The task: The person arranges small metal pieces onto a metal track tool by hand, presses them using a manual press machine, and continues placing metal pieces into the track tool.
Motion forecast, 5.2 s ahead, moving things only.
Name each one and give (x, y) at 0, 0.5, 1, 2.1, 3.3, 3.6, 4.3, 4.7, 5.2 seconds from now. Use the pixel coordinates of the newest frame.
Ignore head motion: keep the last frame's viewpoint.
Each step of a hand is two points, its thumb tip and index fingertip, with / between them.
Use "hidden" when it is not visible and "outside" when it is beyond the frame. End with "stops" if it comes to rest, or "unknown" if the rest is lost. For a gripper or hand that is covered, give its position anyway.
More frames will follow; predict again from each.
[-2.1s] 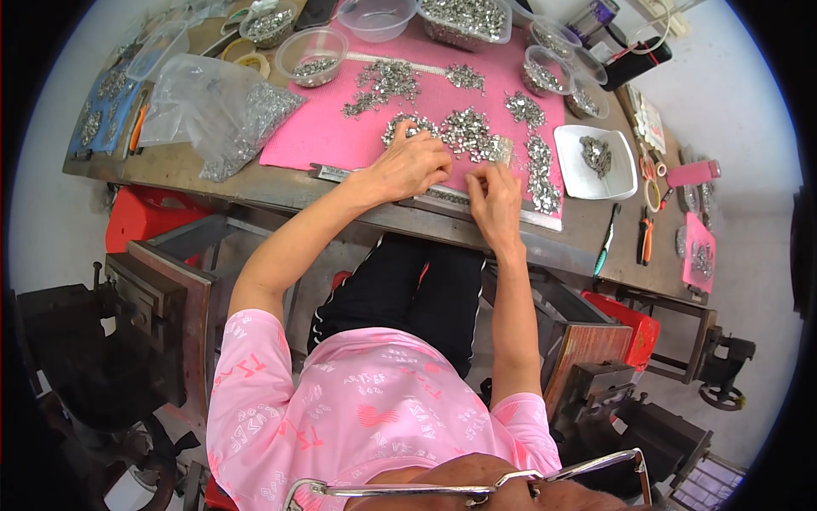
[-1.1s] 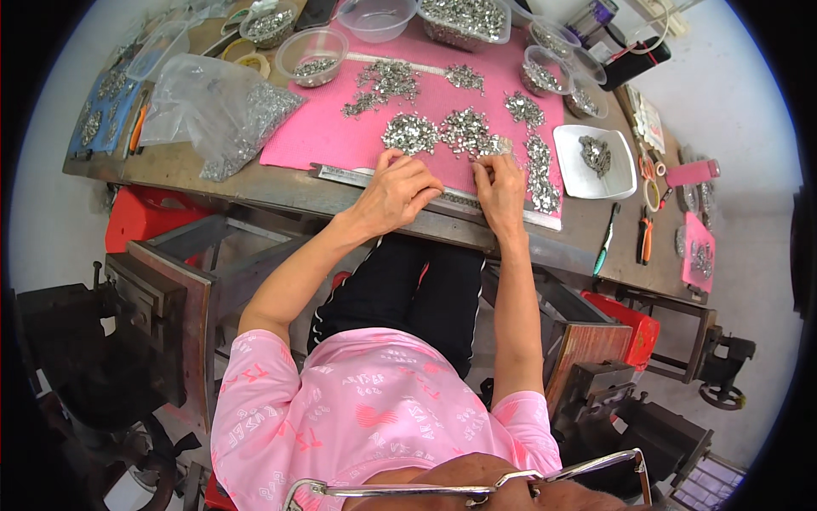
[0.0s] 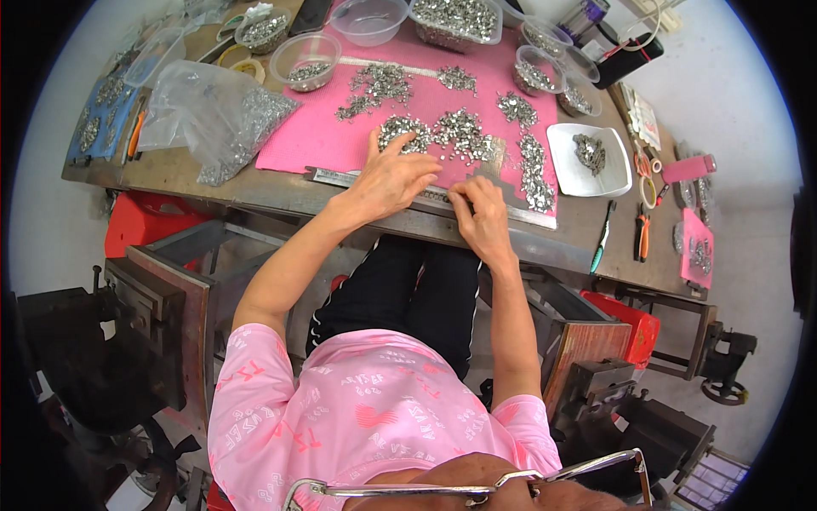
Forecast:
left hand: (429, 181)/(434, 168) (438, 167)/(435, 160) (445, 202)/(443, 193) (436, 161)/(434, 156) (450, 159)/(444, 153) (446, 154)/(442, 150) (451, 199)/(448, 194) (462, 200)/(456, 187) (432, 186)/(431, 182)
right hand: (453, 196)/(454, 193) (467, 166)/(471, 164) (458, 197)/(459, 196) (466, 205)/(469, 200) (472, 181)/(474, 179) (467, 154)/(474, 153) (472, 162)/(475, 159) (470, 161)/(474, 158) (474, 203)/(475, 201)

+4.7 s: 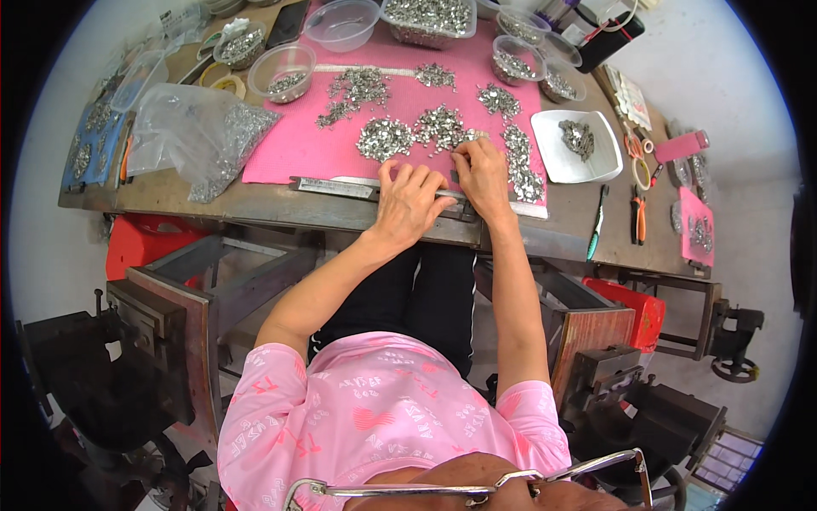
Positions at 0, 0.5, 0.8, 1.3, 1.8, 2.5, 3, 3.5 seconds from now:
dark metal track tool: (437, 207) (437, 207) (437, 207) (431, 209) (455, 217) (451, 218) (451, 209) (452, 211)
long silver metal strip: (334, 188) (334, 188) (334, 188) (338, 196) (434, 201) (431, 206) (436, 197) (436, 198)
left hand: (449, 197)/(442, 184) (417, 186)/(415, 181) (324, 197)/(315, 174) (326, 205)/(321, 170) (449, 225)/(460, 200) (435, 219)/(446, 198) (436, 210)/(447, 189) (441, 214)/(449, 194)
right hand: (455, 157)/(459, 154) (461, 198)/(463, 197) (459, 199)/(463, 193) (458, 196)/(460, 191) (461, 193)/(462, 185) (485, 232)/(485, 219) (484, 214)/(487, 205) (484, 211)/(488, 206)

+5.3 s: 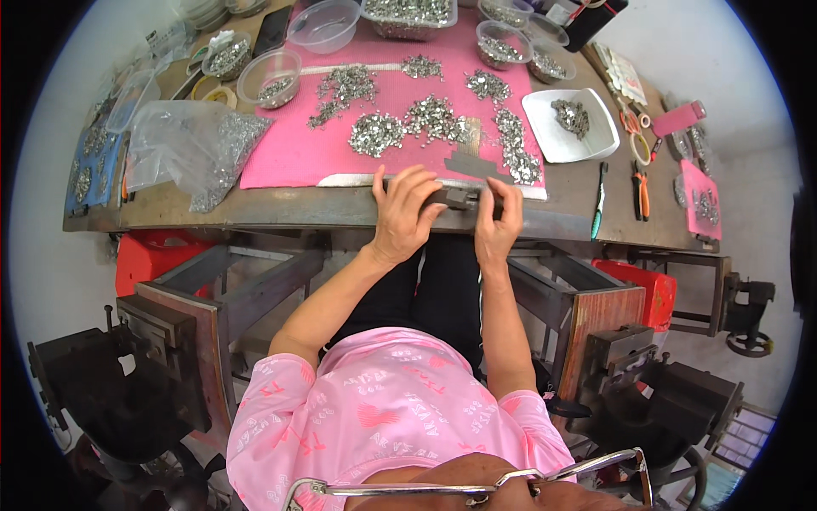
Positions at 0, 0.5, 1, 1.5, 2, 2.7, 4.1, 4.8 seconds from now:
dark metal track tool: (442, 197) (435, 207) (420, 194) stops
long silver metal strip: (434, 187) (426, 199) (416, 185) stops
left hand: (442, 203)/(435, 185) (429, 206)/(438, 191) (439, 174)/(442, 161) (442, 85)/(433, 81) (444, 81)/(438, 79) (429, 161)/(426, 157) (437, 196)/(438, 190) (440, 203)/(442, 197)
right hand: (483, 191)/(488, 180) (472, 213)/(472, 205) (484, 112)/(489, 111) (480, 103)/(488, 107) (457, 192)/(459, 193) (457, 202)/(458, 196) (469, 176)/(473, 174) (468, 174)/(472, 172)

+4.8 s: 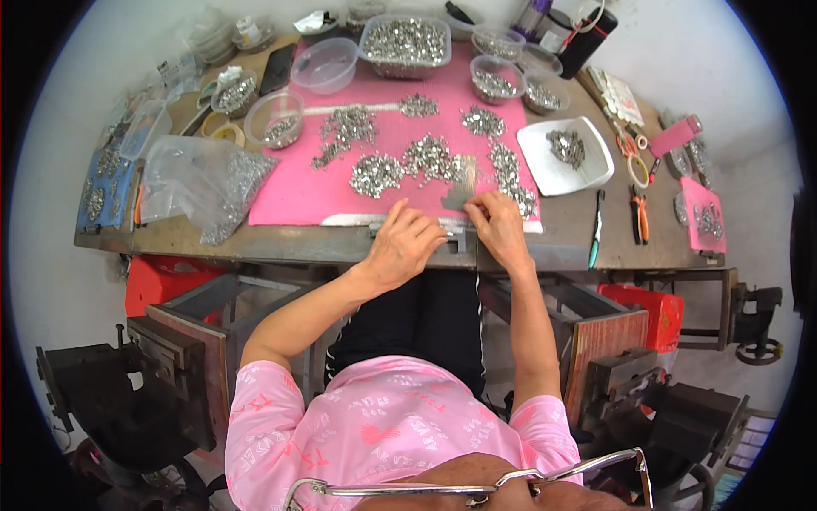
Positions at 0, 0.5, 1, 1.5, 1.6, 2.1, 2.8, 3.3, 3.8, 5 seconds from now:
left hand: (440, 238)/(442, 232) (413, 117)/(406, 114) (404, 106)/(403, 102) (418, 124)/(419, 121) (422, 142)/(423, 141) (426, 195)/(428, 191) (430, 196)/(427, 193) (427, 192)/(426, 190) (430, 222)/(429, 218) (455, 202)/(459, 195)
right hand: (468, 209)/(472, 207) (465, 211)/(471, 209) (464, 220)/(468, 220) (443, 230)/(445, 229) (444, 230)/(446, 228) (474, 210)/(473, 200) (474, 202)/(470, 175) (485, 203)/(484, 197) (471, 195)/(479, 195) (483, 195)/(484, 190)

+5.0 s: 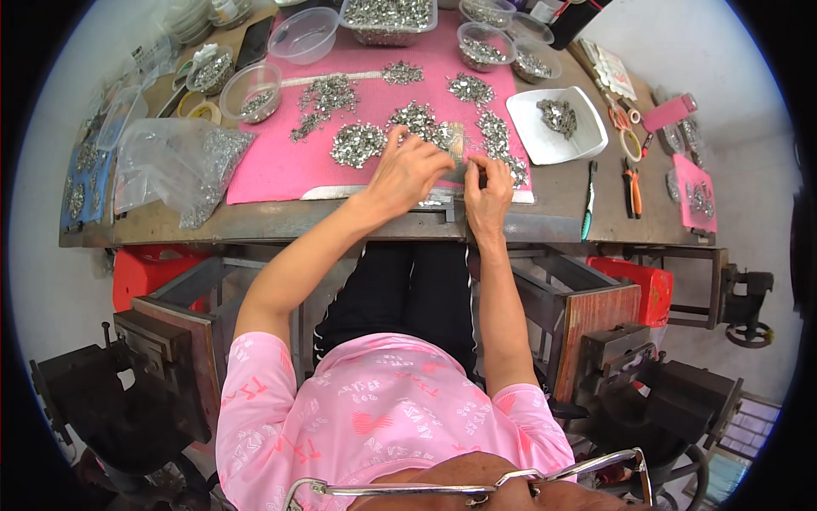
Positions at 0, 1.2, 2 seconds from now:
left hand: (442, 172)/(445, 165) (414, 200)/(412, 195) (416, 201)/(415, 196)
right hand: (470, 165)/(471, 159) (453, 176)/(458, 174) (440, 201)/(445, 200)

